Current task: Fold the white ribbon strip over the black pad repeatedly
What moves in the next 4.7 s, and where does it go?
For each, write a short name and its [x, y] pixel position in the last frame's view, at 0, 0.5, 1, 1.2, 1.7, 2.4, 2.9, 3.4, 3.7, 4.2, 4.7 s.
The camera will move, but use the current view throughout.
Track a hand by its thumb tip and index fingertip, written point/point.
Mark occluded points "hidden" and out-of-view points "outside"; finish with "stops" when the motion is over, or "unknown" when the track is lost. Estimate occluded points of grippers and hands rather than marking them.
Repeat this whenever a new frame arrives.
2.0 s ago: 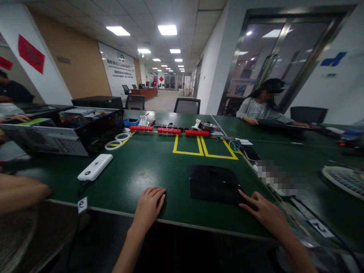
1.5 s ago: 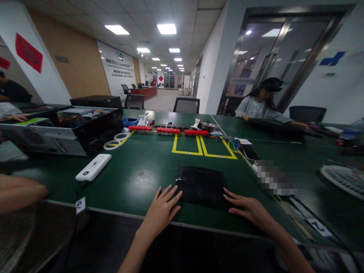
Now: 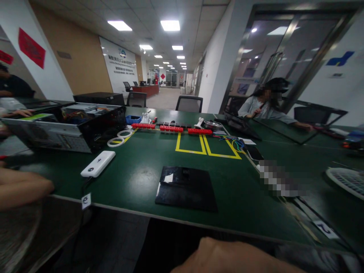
black rectangular pad: [186, 188] [186, 188] [186, 188] [186, 188] [186, 188] [186, 188] [186, 188] [187, 182] [187, 181] [188, 182] [215, 183]
white flat ribbon strip: hidden [175, 190] [189, 195] [193, 190] [183, 191] [184, 189] [183, 190] [186, 186] [186, 185] [185, 186] [214, 187]

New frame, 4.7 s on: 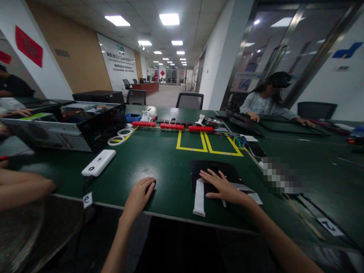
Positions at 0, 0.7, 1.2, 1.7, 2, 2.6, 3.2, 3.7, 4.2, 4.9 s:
black rectangular pad: [217, 180] [245, 183] [248, 182] [248, 182] [248, 182] [221, 180] [187, 181] stops
white flat ribbon strip: [216, 185] [247, 185] [264, 170] [268, 166] [271, 168] [271, 168] [271, 168] [277, 174] [267, 168] [187, 182]
left hand: [154, 184]/[157, 180] [154, 184]/[157, 180] [154, 184]/[157, 180] [154, 183]/[157, 180] [154, 184]/[157, 180] [154, 184]/[157, 180] [160, 191]/[162, 179] [161, 194]/[163, 181] [158, 188]/[160, 178] [176, 181]/[177, 177]
right hand: [206, 196]/[199, 174] [242, 198]/[232, 181] [283, 182]/[282, 178] [280, 178]/[286, 179] [250, 179]/[249, 173] [213, 178]/[215, 172] [181, 180]/[183, 168] [282, 184]/[301, 180] [268, 176]/[271, 165] [199, 190]/[191, 184]

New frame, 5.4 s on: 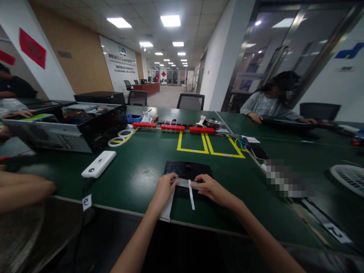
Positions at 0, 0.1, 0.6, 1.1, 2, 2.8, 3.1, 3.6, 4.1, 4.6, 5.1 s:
black rectangular pad: [189, 180] [189, 180] [189, 180] [189, 180] [189, 180] [189, 180] [189, 179] [232, 181] [247, 181] stops
white flat ribbon strip: [187, 183] [186, 181] [184, 182] [184, 182] [184, 184] [185, 183] [185, 183] [229, 184] [246, 185] [247, 184] [269, 162]
left hand: [177, 180]/[179, 177] [177, 179]/[180, 176] [174, 180]/[177, 178] [174, 181]/[176, 178] [171, 179]/[172, 177] [150, 187]/[155, 183] [152, 188]/[156, 186] stops
right hand: [200, 191]/[189, 186] [200, 189]/[188, 184] [196, 186]/[184, 185] [192, 193]/[185, 187] [197, 198]/[188, 182] [202, 190]/[196, 177] [178, 193]/[174, 179] [229, 192]/[222, 170] [247, 195]/[239, 172] [275, 198]/[260, 185] [276, 176]/[285, 171]

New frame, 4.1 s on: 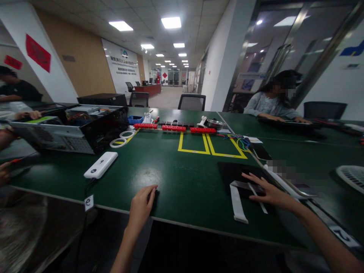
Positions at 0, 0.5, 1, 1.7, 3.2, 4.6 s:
black rectangular pad: [249, 182] [248, 182] [248, 182] [238, 182] [191, 178] [191, 178]
white flat ribbon strip: [248, 186] [249, 185] [271, 163] [270, 164] [269, 159] [187, 180]
left hand: [155, 190]/[158, 187] [154, 190]/[158, 187] [155, 190]/[158, 187] [155, 190]/[158, 187] [169, 190]/[172, 183] [188, 197]/[189, 183]
right hand: [249, 197]/[240, 173] [278, 200]/[262, 186] [279, 177]/[288, 171] [234, 182]/[233, 175] [274, 169]/[269, 172] [204, 186]/[195, 183]

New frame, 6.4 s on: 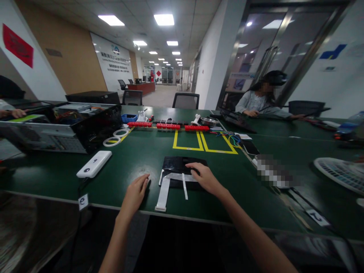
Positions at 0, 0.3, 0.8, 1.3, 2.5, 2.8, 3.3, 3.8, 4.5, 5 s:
black rectangular pad: [185, 174] [185, 174] [205, 174] [236, 174] [238, 173] [238, 173] [220, 172] [184, 176] stops
white flat ribbon strip: [181, 177] [182, 177] [201, 176] [235, 177] [260, 154] [256, 155] stops
left hand: [147, 180]/[151, 176] [148, 181]/[152, 177] [149, 181]/[152, 178] [149, 182]/[152, 179] [149, 182]/[152, 179] [150, 182]/[152, 179] [150, 182]/[152, 179] [155, 189]/[158, 178] [156, 191]/[161, 181] [156, 190]/[161, 181]
right hand: [192, 170]/[184, 166] [157, 190]/[154, 177] [181, 186]/[174, 174] [219, 177]/[211, 170] [277, 172]/[270, 178] [264, 171]/[273, 167] [214, 175]/[215, 166] [173, 179]/[179, 168] [258, 163]/[261, 161] [262, 161]/[259, 162]

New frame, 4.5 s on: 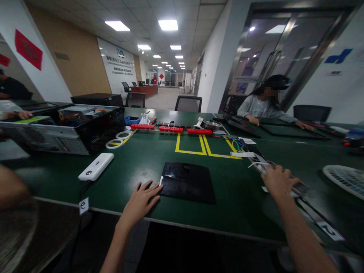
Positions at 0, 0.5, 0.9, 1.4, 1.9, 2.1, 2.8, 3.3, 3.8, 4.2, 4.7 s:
black rectangular pad: [187, 181] [187, 181] [187, 181] [187, 181] [187, 181] [187, 181] [187, 181] [187, 181] [186, 182] [213, 182] [243, 182]
white flat ribbon strip: [262, 161] [261, 159] [221, 148] [182, 186] [182, 187] [182, 185] [182, 186] [181, 186] [182, 187] [210, 186] [243, 185]
left hand: [158, 197]/[163, 186] [158, 196]/[163, 187] [156, 185]/[159, 173] [173, 195]/[179, 185] [182, 203]/[183, 188] [184, 205]/[184, 187] [186, 212]/[185, 191] [166, 190]/[168, 177] [149, 189]/[151, 184] stops
right hand: [264, 170]/[267, 168] [268, 168]/[264, 169] [237, 159]/[229, 151] [196, 190]/[190, 188] [197, 194]/[192, 192] [196, 193]/[191, 191] [199, 194]/[191, 190] [183, 189]/[178, 184] [161, 198]/[157, 183] [195, 193]/[188, 178] [231, 181]/[224, 175]

